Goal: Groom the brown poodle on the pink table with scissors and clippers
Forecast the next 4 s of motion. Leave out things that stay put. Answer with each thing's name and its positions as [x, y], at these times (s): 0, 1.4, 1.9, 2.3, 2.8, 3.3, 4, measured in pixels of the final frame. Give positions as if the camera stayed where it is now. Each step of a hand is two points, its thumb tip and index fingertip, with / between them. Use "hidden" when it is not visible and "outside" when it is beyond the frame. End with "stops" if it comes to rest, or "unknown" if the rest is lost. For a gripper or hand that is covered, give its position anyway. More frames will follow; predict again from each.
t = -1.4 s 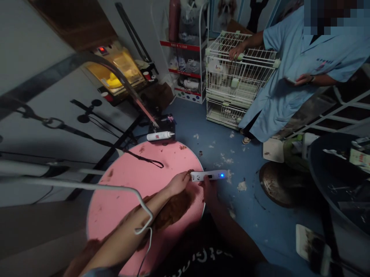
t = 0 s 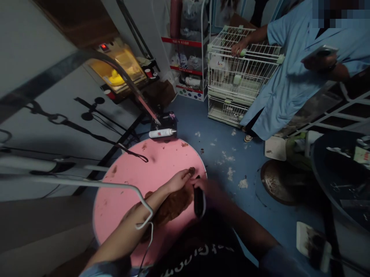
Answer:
black and white electric clippers: hidden [204, 190] [200, 194] [203, 196] [208, 177] [215, 176] [213, 177]
brown poodle: [159, 209] [156, 217] [156, 217] [149, 223] [143, 214] [147, 212] [145, 221]
left hand: [193, 173]/[194, 176] [189, 176]/[189, 182] [188, 179]/[190, 183] [186, 181]/[190, 183] [190, 183]/[189, 189] [195, 184]/[192, 188] [192, 186]/[191, 191]

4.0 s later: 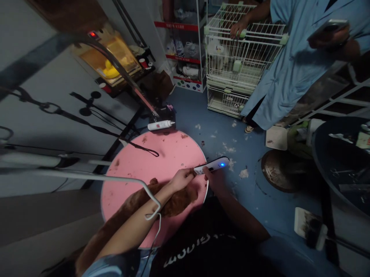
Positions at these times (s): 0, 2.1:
black and white electric clippers: [212, 166] [206, 187]
brown poodle: [147, 208] [141, 216]
right hand: [204, 168]/[206, 176] [199, 185]/[195, 181]

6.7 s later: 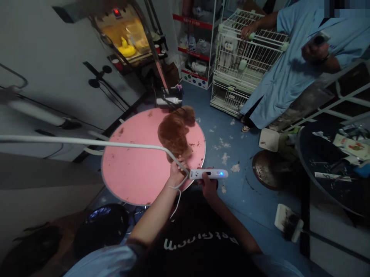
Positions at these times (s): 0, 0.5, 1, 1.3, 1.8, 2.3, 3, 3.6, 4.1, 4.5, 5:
black and white electric clippers: [209, 174] [207, 173] [206, 174] [197, 182] [197, 183] [198, 177] [204, 176] [203, 179] [195, 182] [195, 183] [201, 184]
brown poodle: [175, 133] [177, 134] [174, 133] [173, 133] [173, 134] [173, 136] [173, 133] [172, 135] [174, 136] [178, 135] [165, 143]
left hand: [182, 159]/[179, 158] [184, 160]/[179, 163] [182, 159]/[179, 158] [181, 159]/[178, 158] [181, 159]/[179, 157] [182, 162]/[178, 161] [177, 159]/[172, 166] [177, 158]/[177, 161] [169, 159]/[172, 167] [172, 159]/[173, 169] [174, 161]/[174, 170]
right hand: [203, 172]/[205, 170] [201, 171]/[205, 170] [196, 179]/[199, 171] [189, 186]/[189, 177] [189, 189]/[188, 179] [192, 182]/[193, 174] [194, 179]/[195, 172] [193, 179]/[195, 172] [189, 186]/[190, 177] [186, 189]/[187, 179] [190, 184]/[197, 179]

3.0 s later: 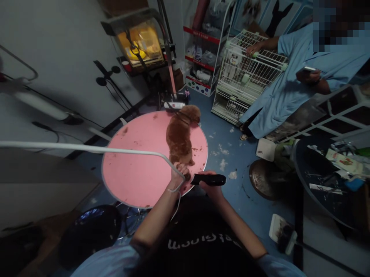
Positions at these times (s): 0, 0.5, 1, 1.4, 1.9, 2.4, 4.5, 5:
black and white electric clippers: [209, 180] [208, 183] [200, 186] [201, 186] [206, 188] [208, 186] [201, 175] [205, 176]
brown poodle: [180, 137] [179, 138] [181, 140] [185, 139] [172, 146] [174, 148] [175, 140] [173, 141]
left hand: [182, 162]/[177, 169] [182, 161]/[183, 164] [174, 162]/[178, 170] [177, 162]/[178, 172] [179, 164]/[180, 173] [186, 166]/[186, 173] [189, 166]/[190, 166] [184, 163]/[189, 166]
right hand: [199, 183]/[201, 176] [198, 182]/[200, 176] [194, 190]/[195, 181] [192, 192]/[194, 182] [196, 188]/[201, 183] [199, 186]/[205, 182] [190, 181]/[196, 178] [197, 182]/[201, 177]

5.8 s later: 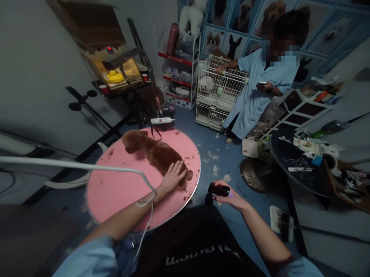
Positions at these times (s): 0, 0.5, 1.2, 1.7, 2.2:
black and white electric clippers: [220, 190] [210, 198] [187, 181] [185, 179] [181, 180]
brown poodle: [160, 155] [168, 154] [178, 152] [179, 148] [178, 148]
left hand: [180, 179]/[186, 174] [186, 168]/[185, 167] [184, 163]/[183, 167] [182, 163]/[181, 168] [178, 162]/[176, 167]
right hand: [219, 200]/[215, 188] [210, 198]/[206, 192] [188, 185]/[187, 175] [186, 184]/[185, 173] [181, 182]/[180, 173]

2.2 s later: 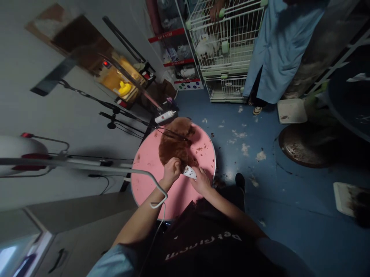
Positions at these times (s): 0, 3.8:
black and white electric clippers: [191, 174] [207, 153]
right hand: [192, 176]/[189, 167] [204, 152]/[208, 154]

